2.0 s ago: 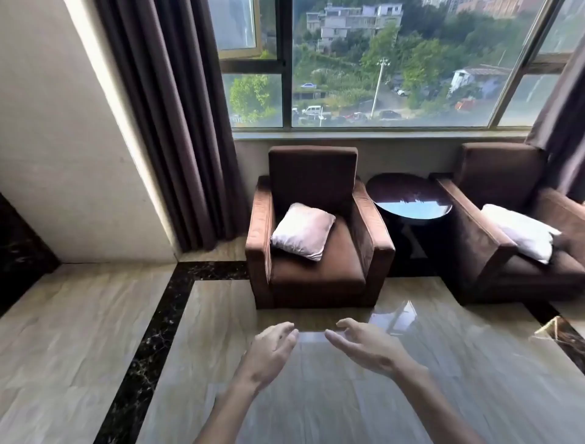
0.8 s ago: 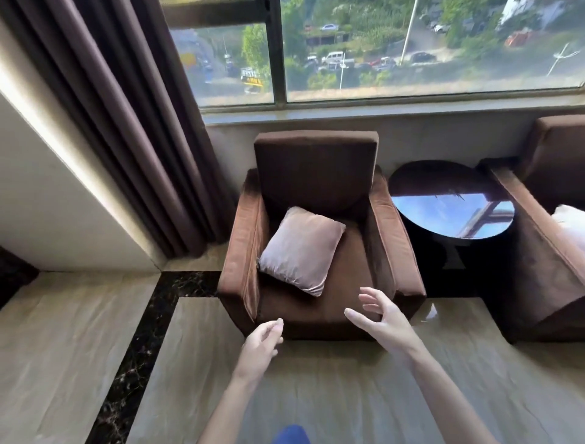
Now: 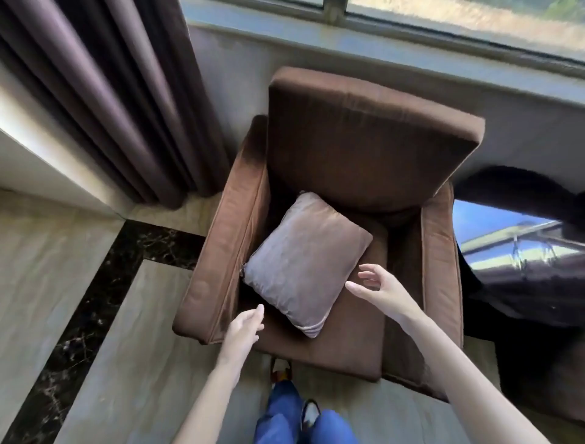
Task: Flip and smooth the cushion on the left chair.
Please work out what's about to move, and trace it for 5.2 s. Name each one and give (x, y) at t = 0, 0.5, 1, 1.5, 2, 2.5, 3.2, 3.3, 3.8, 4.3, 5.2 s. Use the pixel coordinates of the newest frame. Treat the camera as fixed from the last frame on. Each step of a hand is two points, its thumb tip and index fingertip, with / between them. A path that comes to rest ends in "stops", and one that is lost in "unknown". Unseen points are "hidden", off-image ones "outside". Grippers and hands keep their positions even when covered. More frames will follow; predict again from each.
taupe velvet cushion: (307, 262) (307, 262) (305, 259) (314, 247) (344, 207) (347, 202) (343, 201) stops
left hand: (262, 308)/(265, 313) (278, 274)/(260, 287) (287, 276)/(268, 286) (295, 263)/(267, 263) (303, 212)/(284, 192) (302, 202)/(292, 181) (341, 190)/(345, 164) (336, 196)/(337, 174) (327, 187)/(322, 177) (316, 181)/(316, 173) (300, 166)/(307, 165)
right hand: (345, 287)/(356, 270) (324, 232)/(336, 219) (318, 234)/(337, 212) (342, 233)/(350, 219) (373, 224)/(385, 211) (374, 220)/(389, 209) (342, 196)/(355, 168) (341, 201)/(351, 182) (344, 192)/(352, 182) (374, 189)/(371, 185) (383, 189)/(390, 189)

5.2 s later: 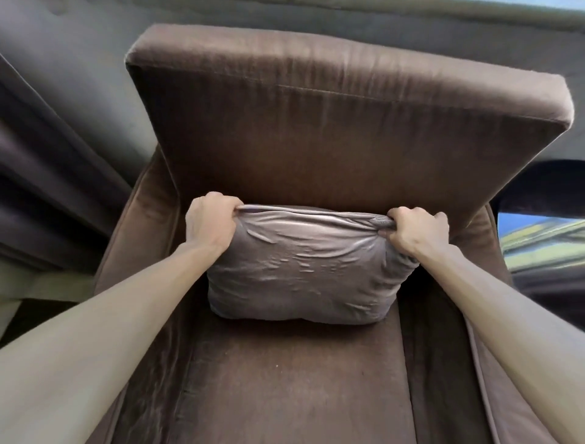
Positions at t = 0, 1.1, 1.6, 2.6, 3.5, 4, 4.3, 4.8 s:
left hand: (225, 210)/(241, 204) (293, 275)/(289, 239) (292, 278)/(295, 241) (282, 301)/(285, 263) (296, 312)/(282, 319) (271, 295)/(259, 297) (301, 319)/(291, 315) (258, 255)/(252, 264)
right hand: (382, 229)/(393, 226) (355, 290)/(362, 242) (330, 284)/(337, 242) (321, 306)/(318, 267) (294, 294)/(292, 312) (334, 290)/(343, 319) (302, 311)/(312, 321) (363, 305)/(362, 302)

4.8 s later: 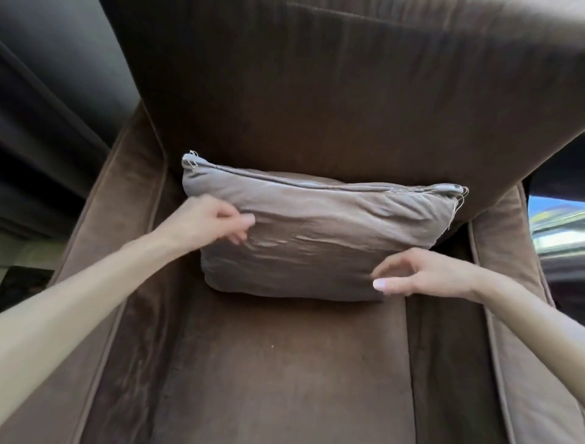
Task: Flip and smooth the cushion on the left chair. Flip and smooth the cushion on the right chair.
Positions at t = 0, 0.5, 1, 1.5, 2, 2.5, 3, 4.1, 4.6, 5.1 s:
taupe velvet cushion: (313, 236) (312, 242) (314, 241) (313, 243) (314, 244) (314, 237) (312, 241) (329, 282) stops
left hand: (253, 226)/(246, 237) (312, 231)/(298, 192) (305, 195)/(302, 190) (289, 194)/(285, 183) (247, 187)/(252, 185) (193, 167)/(216, 166) (189, 158)/(201, 151) (282, 237)/(278, 189) unknown
right hand: (375, 288)/(372, 284) (313, 236)/(327, 195) (350, 203)/(340, 200) (359, 206)/(360, 201) (390, 209)/(396, 204) (415, 198)/(424, 193) (436, 198)/(437, 188) outside unknown

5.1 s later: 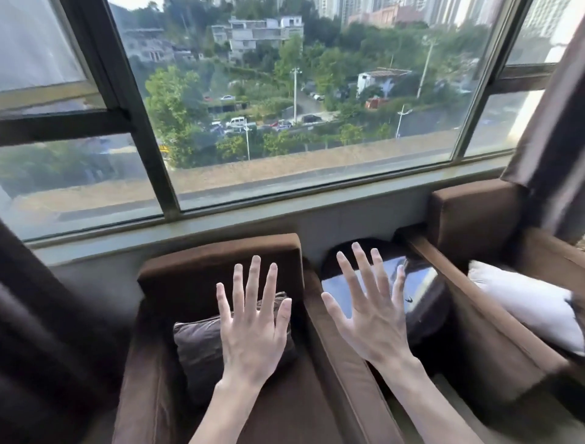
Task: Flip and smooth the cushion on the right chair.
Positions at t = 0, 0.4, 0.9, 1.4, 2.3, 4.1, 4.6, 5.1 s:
taupe cushion with white zipper: (528, 304) (528, 304) (528, 304) (528, 304) (528, 304) (528, 304) (519, 283) (510, 264)
left hand: (287, 302)/(272, 267) (379, 322)/(378, 281) outside outside outside unknown
right hand: (328, 298)/(344, 254) (427, 336)/(468, 297) outside outside outside unknown

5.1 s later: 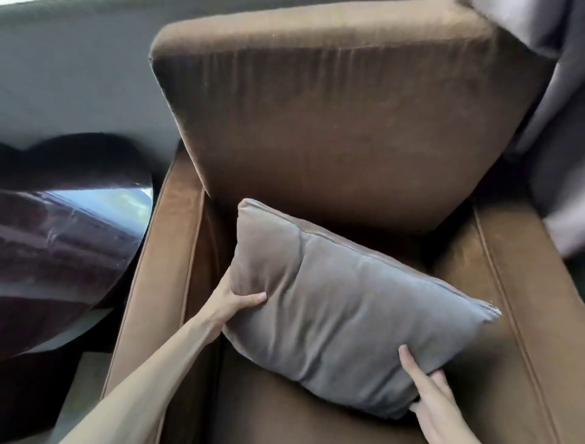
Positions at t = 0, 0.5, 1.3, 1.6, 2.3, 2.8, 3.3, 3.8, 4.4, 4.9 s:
taupe cushion with white zipper: (319, 277) (327, 235) (318, 232) (321, 235) (322, 236) (318, 239) (321, 238) stops

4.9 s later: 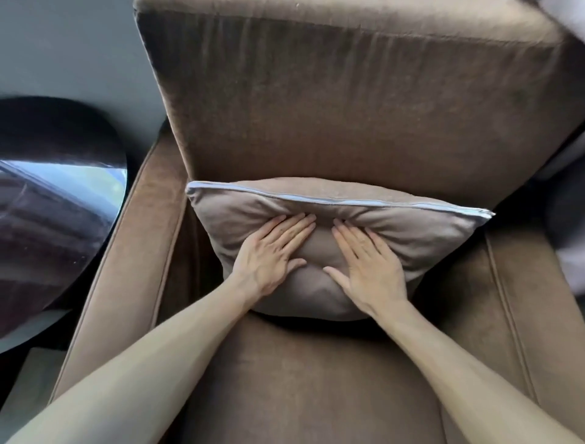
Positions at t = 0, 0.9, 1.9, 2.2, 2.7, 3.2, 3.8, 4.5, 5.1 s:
left hand: (303, 259)/(306, 221) (299, 295)/(303, 251) (287, 317)/(291, 284) (260, 297)/(264, 264) (299, 327)/(306, 320) (265, 292)/(277, 285) (262, 251)/(277, 244) (311, 247)/(313, 192) (258, 225)/(257, 183)
right hand: (332, 266)/(342, 227) (320, 296)/(322, 254) (322, 320)/(312, 284) (378, 310)/(376, 281) (294, 301)/(299, 333) (322, 283)/(337, 299) (334, 223)/(347, 238) (329, 235)/(344, 194) (385, 239)/(389, 205)

